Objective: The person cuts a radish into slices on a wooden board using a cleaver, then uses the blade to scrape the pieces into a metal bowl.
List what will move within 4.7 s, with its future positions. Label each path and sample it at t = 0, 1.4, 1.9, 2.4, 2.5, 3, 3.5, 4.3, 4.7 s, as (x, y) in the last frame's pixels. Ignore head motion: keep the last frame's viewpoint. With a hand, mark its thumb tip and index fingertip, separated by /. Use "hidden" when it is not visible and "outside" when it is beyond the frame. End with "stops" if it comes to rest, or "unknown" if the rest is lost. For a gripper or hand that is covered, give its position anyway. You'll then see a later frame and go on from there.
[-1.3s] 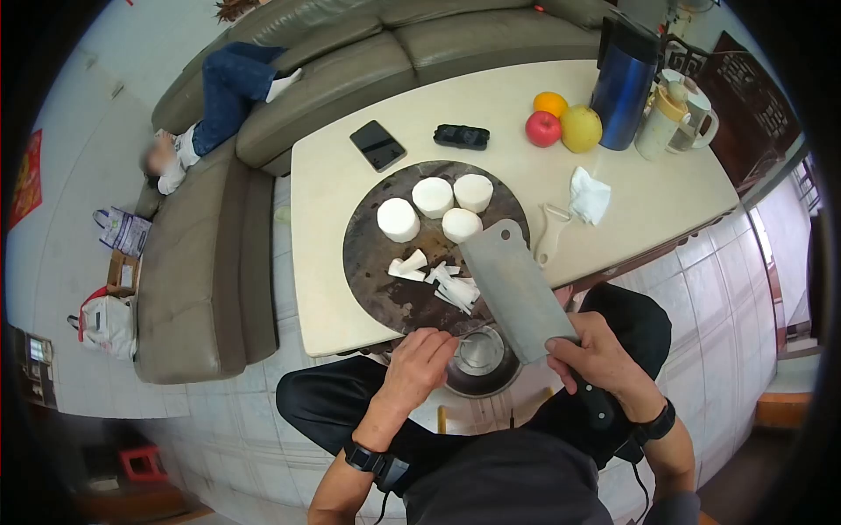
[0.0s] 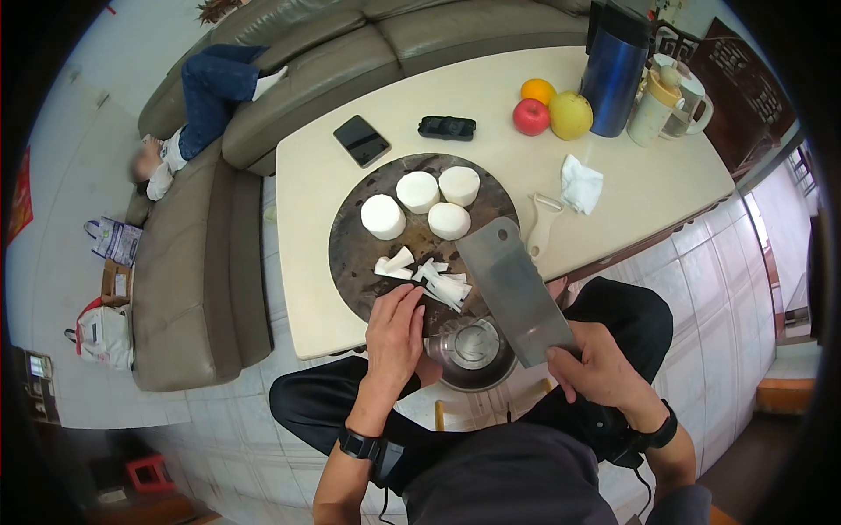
steel cleaver with black handle: (522, 302) (477, 334) (476, 337) (469, 340) (467, 340) (452, 337) (478, 338) (468, 320) (464, 324)
thin white radish slice: (435, 295) (436, 319) (437, 319) (436, 321) (436, 322) (437, 321) (433, 321) (414, 316) (404, 314)
left hand: (420, 310)/(419, 292) (423, 352)/(430, 317) (427, 354)/(430, 319) (427, 352)/(430, 320) (426, 352)/(429, 321) (426, 351)/(426, 331) (426, 342)/(429, 323) (400, 321)/(394, 302) (399, 317)/(397, 295)
right hand: (550, 354)/(551, 363) (522, 368)/(528, 362) (519, 375)/(524, 365) (521, 384)/(525, 371) (523, 386)/(524, 370) (509, 388)/(507, 370) (518, 374)/(524, 366) (503, 363)/(515, 371) (499, 367)/(511, 378)

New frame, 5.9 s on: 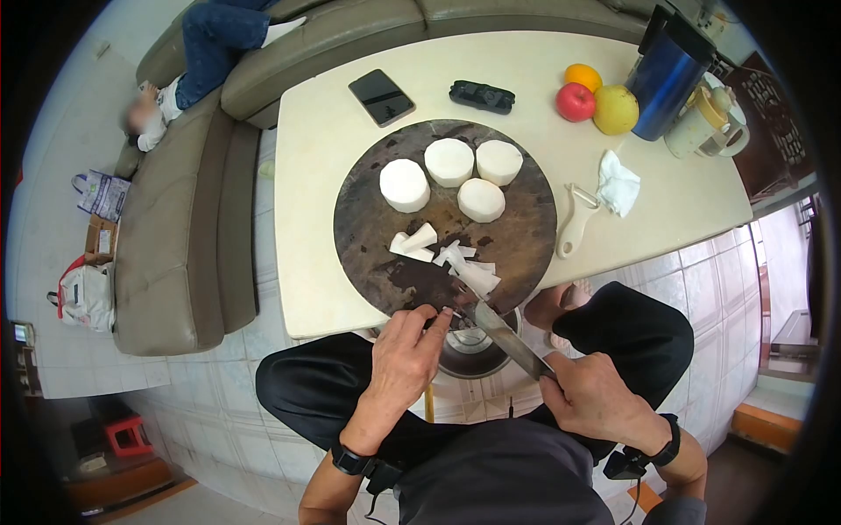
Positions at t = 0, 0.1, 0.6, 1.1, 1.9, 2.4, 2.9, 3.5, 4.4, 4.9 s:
steel cleaver with black handle: (509, 341) (507, 342) (504, 347) (504, 343) (508, 338) (515, 336) (529, 335) (543, 336) (525, 340) (511, 348)
narrow white radish strip: hidden hidden hidden hidden hidden hidden (465, 286) (465, 286) (458, 318) (451, 318)
left hand: (437, 334)/(446, 313) (437, 336)/(446, 313) (433, 337)/(446, 317) (433, 340)/(445, 317) (435, 339)/(446, 317) (437, 333)/(439, 312) (451, 364)/(460, 348) (467, 334)/(472, 316) (431, 330)/(444, 313) (446, 351)/(456, 328)
right hand: (546, 385)/(560, 382) (545, 386)/(559, 382) (550, 389)/(559, 381) (559, 384)/(562, 375) (562, 382)/(570, 375) (563, 378)/(572, 376) (579, 386)/(585, 379) (584, 387)/(593, 381) (572, 391)/(578, 382) (564, 391)/(571, 385)

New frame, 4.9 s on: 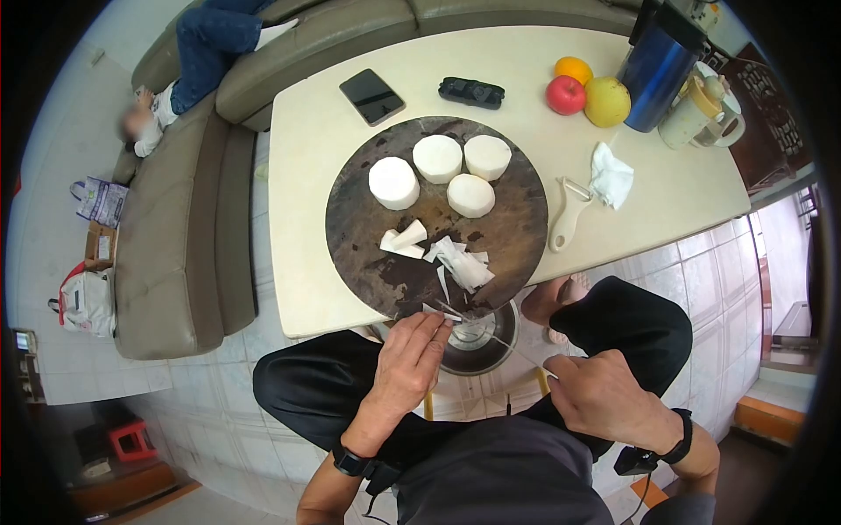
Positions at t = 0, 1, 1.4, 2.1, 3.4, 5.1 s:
steel cleaver with black handle: (502, 343) (482, 343) (472, 341) (463, 332) (488, 325) hidden
left hand: (438, 347)/(447, 324) (438, 350)/(440, 341) (438, 352)/(440, 339) (437, 351)/(443, 332) (428, 325)/(435, 300) (458, 360)/(469, 350)
right hand: (557, 386)/(564, 380) (560, 386)/(558, 366) (551, 383)/(547, 361) (539, 377)/(537, 359) (527, 376)/(526, 382) unknown

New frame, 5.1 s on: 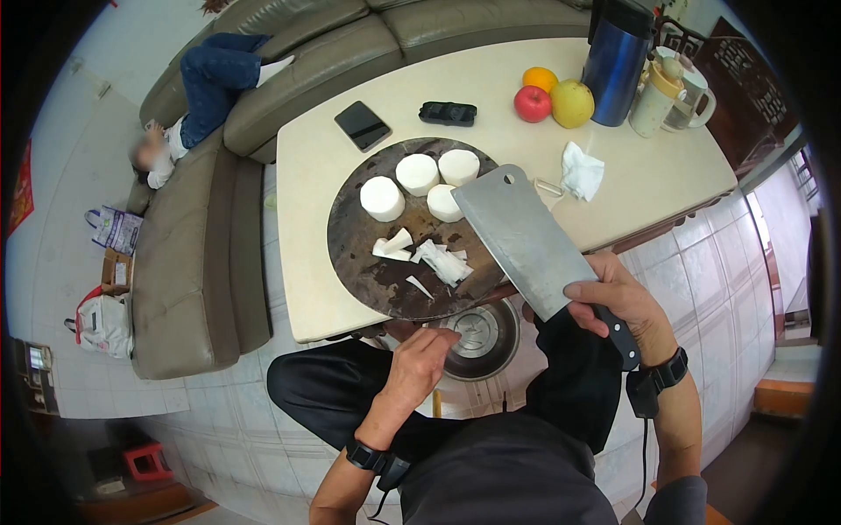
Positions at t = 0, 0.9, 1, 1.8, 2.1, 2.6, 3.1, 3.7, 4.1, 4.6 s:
steel cleaver with black handle: hidden (504, 281) (496, 287) (457, 319) (453, 319) (436, 312) (442, 308) (433, 312) (439, 306) (446, 314)
tapered white radish sliver: (419, 286) (420, 289) (427, 299) (426, 303) stops
left hand: (446, 349)/(455, 338) (417, 298)/(419, 280) (422, 306)/(423, 291) (425, 324)/(426, 306) stops

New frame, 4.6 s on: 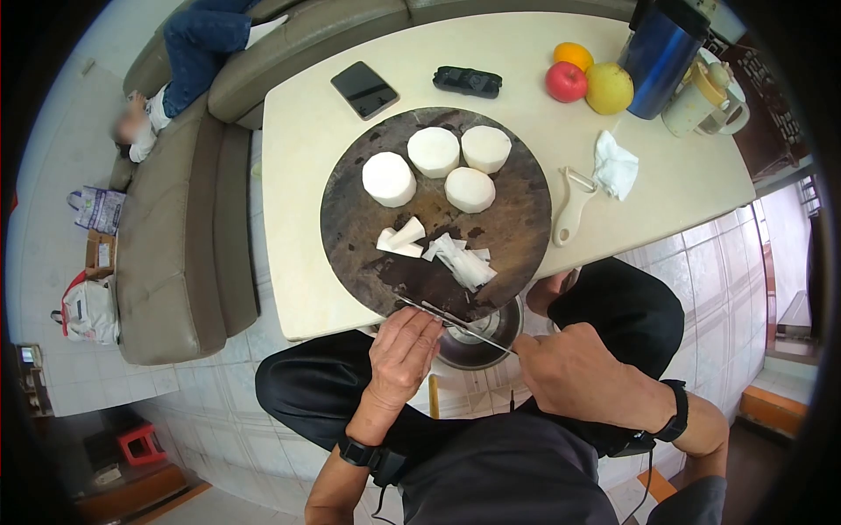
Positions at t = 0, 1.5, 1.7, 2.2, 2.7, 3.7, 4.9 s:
steel cleaver with black handle: (467, 328) (540, 294) (582, 274) (565, 265) (577, 268) (591, 268) (594, 267)
left hand: (433, 337)/(436, 319) (421, 313)/(419, 294) (440, 333)/(442, 305) (443, 368)/(458, 352) (458, 362)/(473, 353) (431, 341)/(436, 330) (458, 285)/(455, 261)
right hand: (537, 372)/(533, 357) (571, 352)/(576, 363) (605, 327)/(605, 336) (594, 316)/(589, 324) (602, 320)/(602, 330) (614, 320)/(609, 328) (616, 321)/(623, 336)

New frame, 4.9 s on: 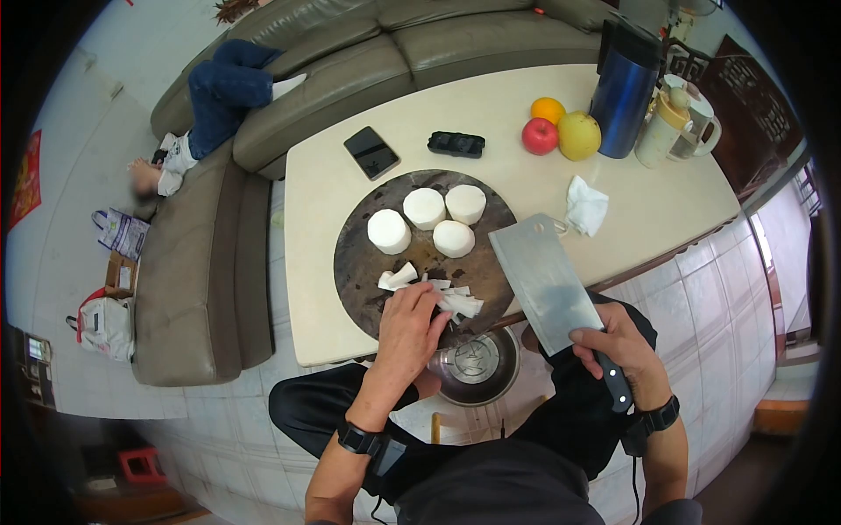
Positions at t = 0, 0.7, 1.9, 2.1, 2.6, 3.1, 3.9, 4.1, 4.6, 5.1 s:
steel cleaver with black handle: (551, 291) (528, 308) (413, 339) (426, 340) (425, 350) (418, 341) (408, 342) (429, 323) (497, 306) (539, 273)
flat white radish slice: (439, 302) (421, 335) (421, 333) (424, 332) (421, 335) (422, 332) (421, 333) (417, 333) (428, 336) hidden
left hand: (443, 315)/(439, 295) (400, 337)/(409, 328) (419, 361)/(414, 348) (420, 359)/(417, 342) (416, 363)/(414, 349) (418, 360)/(414, 343) (414, 360)/(411, 348) (402, 347)/(397, 336) (414, 363)/(420, 335) (437, 387)/(447, 370)
right hand: (574, 335)/(583, 348) (558, 351)/(566, 362) (462, 388)/(464, 377) (474, 389)/(475, 375) (476, 399)/(476, 386) (466, 389)/(468, 375) (460, 390)/(461, 376) (471, 372)/(476, 364) (525, 356)/(525, 367) (567, 324)/(567, 333)

